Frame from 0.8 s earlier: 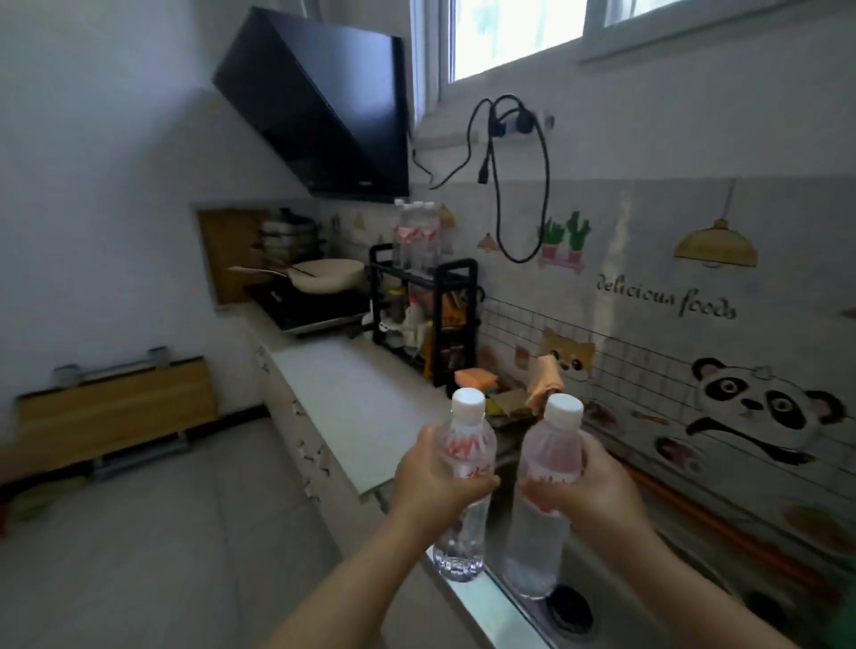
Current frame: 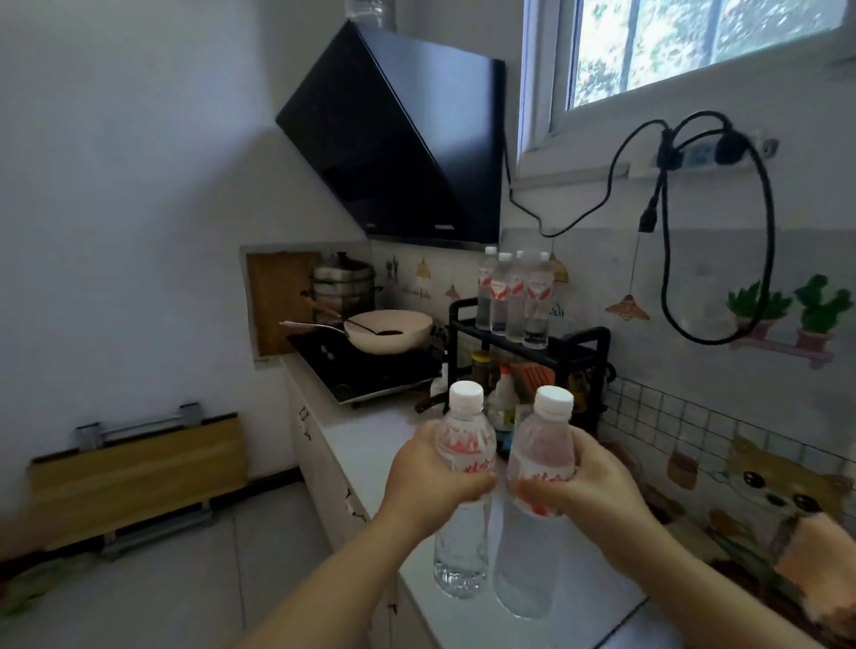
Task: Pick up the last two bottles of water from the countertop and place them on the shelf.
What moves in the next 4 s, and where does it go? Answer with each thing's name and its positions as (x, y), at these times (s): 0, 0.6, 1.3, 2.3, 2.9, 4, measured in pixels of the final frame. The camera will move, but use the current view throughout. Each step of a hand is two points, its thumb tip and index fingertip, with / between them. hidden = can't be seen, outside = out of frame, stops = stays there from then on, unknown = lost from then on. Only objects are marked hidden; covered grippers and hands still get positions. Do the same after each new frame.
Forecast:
clear water bottle with red label: (464, 492) (449, 361) (490, 307) (551, 298) (543, 296) (538, 301)
frosted water bottle with red label: (538, 504) (484, 365) (507, 316) (529, 298) (535, 283) (553, 304)
left hand: (492, 479)/(463, 434) (465, 354)/(456, 329) (506, 303)/(504, 283) (570, 292)/(565, 276) (563, 282)/(561, 267) (557, 281)/(567, 243)
right hand: (512, 489)/(534, 426) (474, 358)/(490, 328) (504, 311)/(516, 287) (524, 291)/(545, 271) (531, 278)/(547, 257) (546, 296)/(564, 278)

